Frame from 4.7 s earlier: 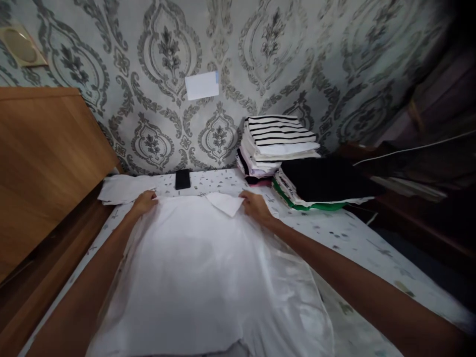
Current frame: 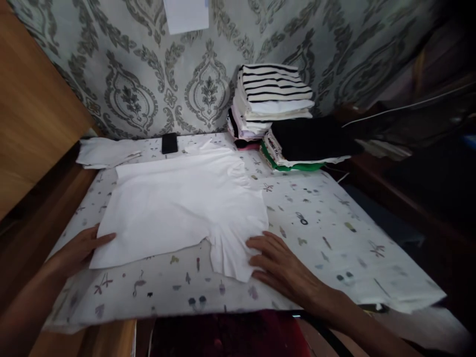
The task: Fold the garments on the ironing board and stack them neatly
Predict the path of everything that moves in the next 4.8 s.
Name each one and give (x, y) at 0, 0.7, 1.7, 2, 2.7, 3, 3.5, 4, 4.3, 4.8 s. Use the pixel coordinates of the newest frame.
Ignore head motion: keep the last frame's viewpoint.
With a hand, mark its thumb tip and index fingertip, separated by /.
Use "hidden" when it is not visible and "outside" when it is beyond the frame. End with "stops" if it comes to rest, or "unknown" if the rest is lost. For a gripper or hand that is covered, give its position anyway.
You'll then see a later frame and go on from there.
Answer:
white T-shirt: (184, 208) (185, 211) (191, 219) (193, 221) (186, 225) (188, 222) (190, 218) (191, 221) stops
right hand: (254, 270)/(249, 265) (265, 241)/(266, 245) (276, 216)/(274, 214) (232, 313)/(219, 282) (245, 309)/(233, 298) (207, 277)/(193, 255) (182, 247)/(172, 233) (221, 167)/(216, 165) (222, 150)/(220, 149) (212, 144)/(213, 140)

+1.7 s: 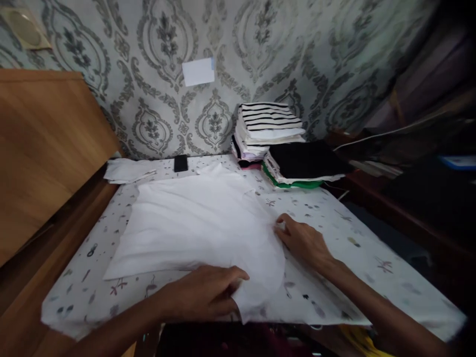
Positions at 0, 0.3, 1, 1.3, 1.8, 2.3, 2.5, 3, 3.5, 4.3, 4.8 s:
white T-shirt: (199, 226) (201, 228) (195, 230) (197, 227) (198, 228) (198, 233) (197, 235) (195, 234) (192, 234) (190, 239) (192, 240)
left hand: (234, 302)/(245, 285) (151, 279)/(153, 274) (102, 290)/(107, 294) (152, 249)/(155, 247) (153, 210)/(147, 200) (153, 193)/(152, 187) (152, 187)/(151, 181) (153, 181)/(153, 182) (143, 201)/(143, 203) (139, 208)/(142, 210) (140, 214)/(140, 214)
right hand: (277, 227)/(275, 226) (236, 315)/(224, 284) (247, 307)/(237, 298) (213, 275)/(201, 257) (191, 252)/(181, 239) (226, 184)/(222, 182) (227, 169)/(225, 168) (218, 163)/(219, 161) (238, 189)/(242, 187) (245, 214)/(250, 211) (253, 220)/(244, 221)

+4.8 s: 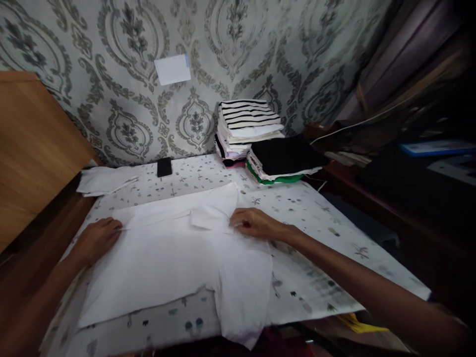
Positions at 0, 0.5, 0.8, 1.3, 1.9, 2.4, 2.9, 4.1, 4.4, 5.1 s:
white T-shirt: (178, 252) (177, 250) (178, 248) (186, 248) (185, 246) (182, 248) (183, 247) (187, 246) (192, 243) (176, 249)
left hand: (119, 230)/(120, 229) (121, 208)/(122, 209) (121, 208)/(119, 212) (119, 204)/(112, 210) (147, 215)/(149, 206) (187, 222)/(192, 227) (203, 203)/(206, 205) (229, 204)/(231, 204) (200, 207)/(196, 196) (106, 287)/(112, 267)
right hand: (239, 223)/(230, 224) (233, 183)/(236, 186) (241, 185)/(238, 185) (221, 196)/(219, 188) (214, 205)/(214, 200) (227, 227)/(226, 223) (242, 185)/(238, 186) (235, 186)/(231, 180) (224, 198)/(224, 188) (254, 258)/(243, 242)

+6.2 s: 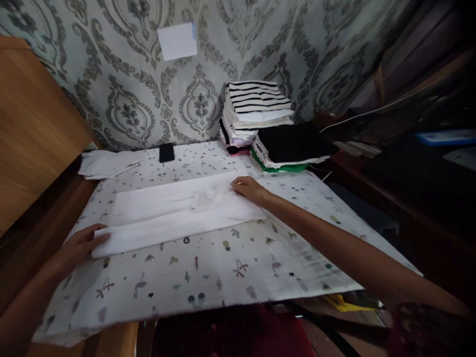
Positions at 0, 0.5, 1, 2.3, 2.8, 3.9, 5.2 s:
right hand: (232, 185)/(234, 189) (259, 204)/(257, 203) (264, 211)/(258, 202) (264, 212)/(256, 206) (269, 207)/(261, 203) (270, 217)/(267, 211) (221, 180)/(217, 178)

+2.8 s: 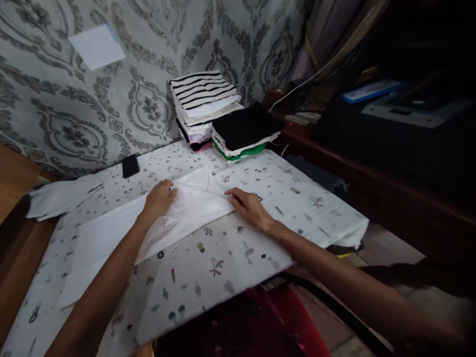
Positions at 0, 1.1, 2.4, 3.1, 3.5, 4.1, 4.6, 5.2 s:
white T-shirt: (152, 223) (151, 223) (148, 225) (144, 230) (145, 228) (149, 227) (165, 216) (154, 222)
left hand: (174, 190)/(173, 187) (171, 186)/(171, 186) (149, 207)/(152, 207) (173, 210)/(175, 200) (172, 209)/(174, 200) (204, 184)/(205, 184) (200, 196)/(200, 189) (60, 280)/(63, 278)
right hand: (230, 198)/(224, 196) (234, 206)/(231, 202) (184, 183)/(181, 181) (201, 226)/(200, 204) (215, 215)/(211, 206) (214, 173)/(207, 173) (201, 181)/(198, 173) (166, 225)/(159, 216)

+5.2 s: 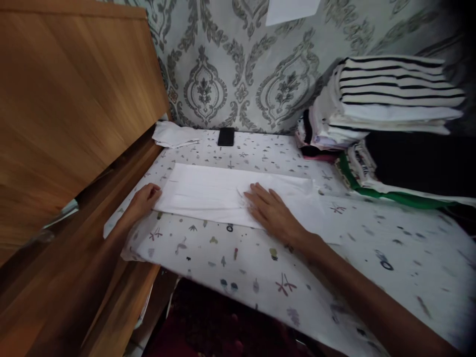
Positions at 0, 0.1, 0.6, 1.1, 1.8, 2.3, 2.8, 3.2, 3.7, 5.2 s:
white T-shirt: (239, 197) (238, 198) (240, 196) (240, 197) (239, 198) (237, 196) (230, 197) (229, 198) (232, 196) (233, 195)
left hand: (160, 191)/(160, 191) (160, 192)/(160, 192) (170, 178)/(173, 183) (168, 195)/(163, 195) (170, 190)/(167, 191) (169, 189)/(168, 189) (165, 192)/(163, 189) (167, 191)/(165, 191) (165, 189)/(166, 188) (206, 196)/(209, 196)
right hand: (251, 208)/(244, 195) (246, 211)/(239, 198) (246, 211)/(239, 198) (246, 211)/(240, 196) (255, 199)/(250, 186) (253, 189)/(249, 188) (274, 187)/(266, 179) (278, 182)/(280, 182) (282, 174)/(279, 174) (254, 187)/(250, 183)

